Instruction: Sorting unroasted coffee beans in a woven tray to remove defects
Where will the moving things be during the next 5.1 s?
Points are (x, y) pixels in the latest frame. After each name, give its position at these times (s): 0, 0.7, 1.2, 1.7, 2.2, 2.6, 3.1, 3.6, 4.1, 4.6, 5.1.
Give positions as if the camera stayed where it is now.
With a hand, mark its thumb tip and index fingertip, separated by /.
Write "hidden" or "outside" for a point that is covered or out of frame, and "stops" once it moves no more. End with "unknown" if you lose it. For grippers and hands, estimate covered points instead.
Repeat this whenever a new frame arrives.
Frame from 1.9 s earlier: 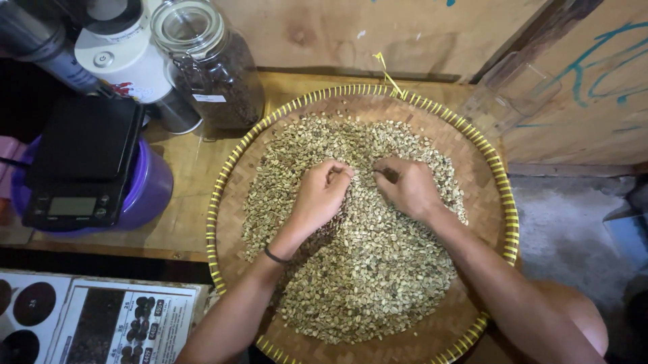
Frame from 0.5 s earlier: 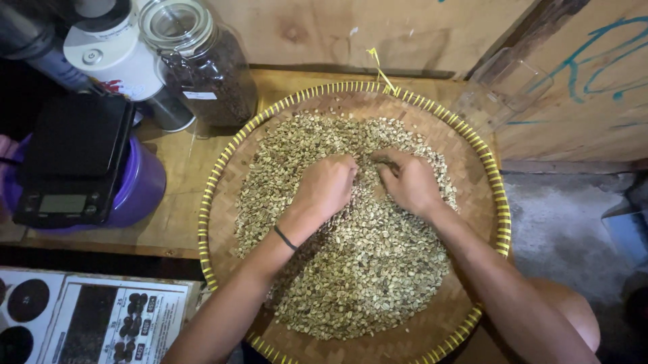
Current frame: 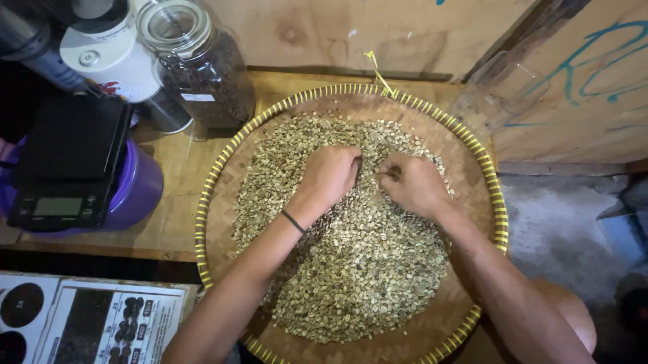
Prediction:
left hand: (354, 168)/(358, 170) (332, 154)/(337, 170) (322, 163)/(329, 167) (317, 186)/(325, 181) (326, 197)/(325, 195) (304, 168)/(299, 179) (314, 180)/(330, 183) (333, 201)/(345, 202) (334, 212)/(337, 208) (332, 218)/(337, 214) (330, 200)/(336, 195)
right hand: (380, 186)/(380, 177) (373, 183)/(364, 175) (364, 184)/(358, 179) (365, 186)/(361, 179) (346, 221)/(338, 216) (353, 212)/(352, 210) (343, 225)/(338, 218) (372, 210)/(363, 210) (356, 222)/(348, 221) (352, 225)/(353, 225) (383, 195)/(370, 196)

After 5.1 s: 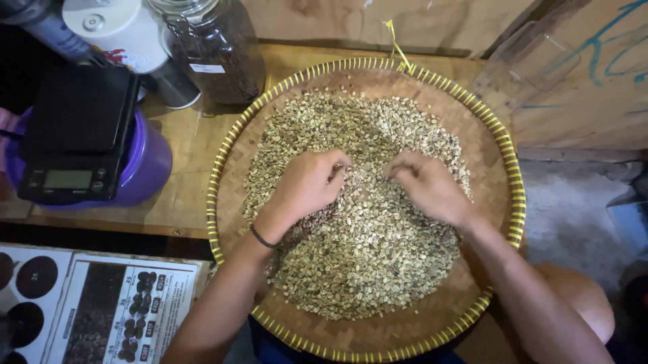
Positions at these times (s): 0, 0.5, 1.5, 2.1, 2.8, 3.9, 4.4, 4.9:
left hand: (344, 178)/(350, 173) (336, 182)/(341, 174) (334, 143)/(340, 155) (355, 170)/(367, 173) (392, 210)/(393, 206) (379, 175)/(389, 182) (382, 203)/(381, 204) (350, 147)/(359, 162)
right hand: (399, 173)/(385, 175) (378, 199)/(371, 194) (398, 181)/(392, 176) (387, 208)/(387, 203) (424, 196)/(422, 193) (427, 173)/(411, 172) (418, 182)/(414, 182) (387, 214)/(377, 209)

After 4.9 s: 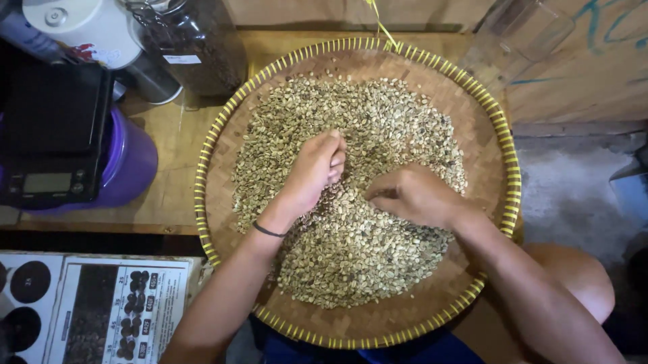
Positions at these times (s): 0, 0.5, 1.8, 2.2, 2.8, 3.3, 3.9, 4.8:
small handful of defective coffee beans: hidden (342, 159) hidden hidden hidden (479, 60) stops
left hand: (333, 132)/(343, 147) (330, 130)/(346, 139) (374, 164)/(352, 122) (373, 165)/(352, 122) (339, 160)/(318, 121) (308, 144)/(286, 122) (316, 151)/(299, 123) (378, 168)/(382, 163)
right hand: (374, 199)/(365, 195) (387, 162)/(380, 156) (520, 35)/(498, 54) (526, 23)/(500, 20) (434, 155)/(429, 136) (321, 187)/(348, 141) (361, 195)/(343, 181) (411, 143)/(403, 132)

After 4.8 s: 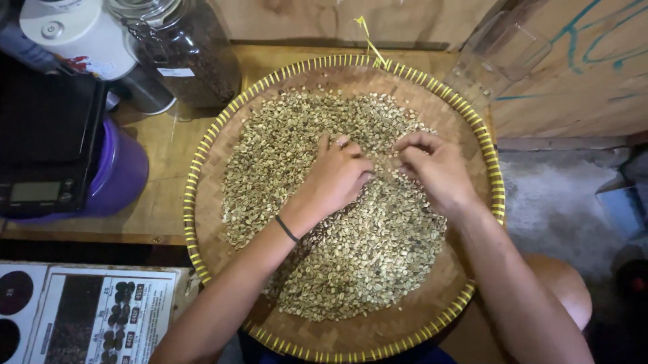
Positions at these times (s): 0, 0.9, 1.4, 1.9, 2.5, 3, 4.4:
left hand: (368, 180)/(372, 176) (364, 172)/(369, 167) (381, 169)/(382, 164) (386, 165)/(383, 160) (368, 160)/(370, 157) (369, 166)/(368, 164) (370, 180)/(375, 180)
right hand: (400, 157)/(392, 146) (394, 173)/(397, 170) (414, 152)/(411, 151) (408, 150)/(403, 142) (394, 164)/(395, 162) (408, 152)/(392, 154) (387, 182)/(381, 174)

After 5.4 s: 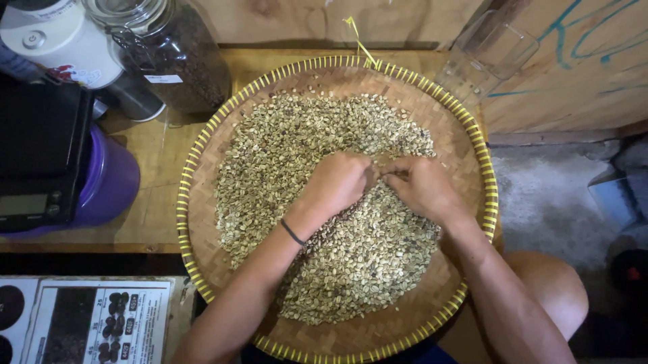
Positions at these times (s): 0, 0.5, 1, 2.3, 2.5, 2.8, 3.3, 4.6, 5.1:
left hand: (361, 181)/(367, 181) (350, 167)/(360, 167) (370, 170)/(368, 173) (340, 135)/(350, 137) (362, 159)/(364, 154) (357, 162)/(359, 167) (350, 169)/(353, 171) (349, 139)/(357, 139) (350, 137)/(360, 141)
right hand: (384, 184)/(377, 176) (376, 189)/(380, 185) (415, 146)/(414, 141) (396, 178)/(388, 180) (402, 157)/(393, 154) (414, 146)/(399, 151) (399, 151)/(400, 143) (389, 165)/(392, 164) (393, 154)/(383, 158)

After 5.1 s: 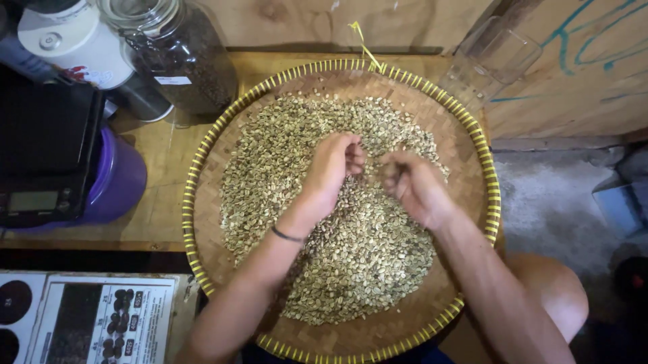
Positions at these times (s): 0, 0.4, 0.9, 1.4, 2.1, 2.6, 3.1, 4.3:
small handful of defective coffee beans: (350, 160) (384, 183) hidden hidden hidden (457, 86) stops
left hand: (353, 140)/(363, 144) (388, 158)/(396, 144) (363, 168)/(357, 132) (353, 189)/(334, 148) (328, 182)/(290, 147) (391, 182)/(356, 141) (431, 214)/(419, 169) (330, 182)/(335, 179)
right hand: (395, 157)/(385, 161) (394, 155)/(381, 164) (381, 175)/(380, 196) (494, 62)/(470, 64) (414, 155)/(406, 144) (412, 152)/(402, 143) (410, 153)/(403, 142) (349, 192)/(348, 187)

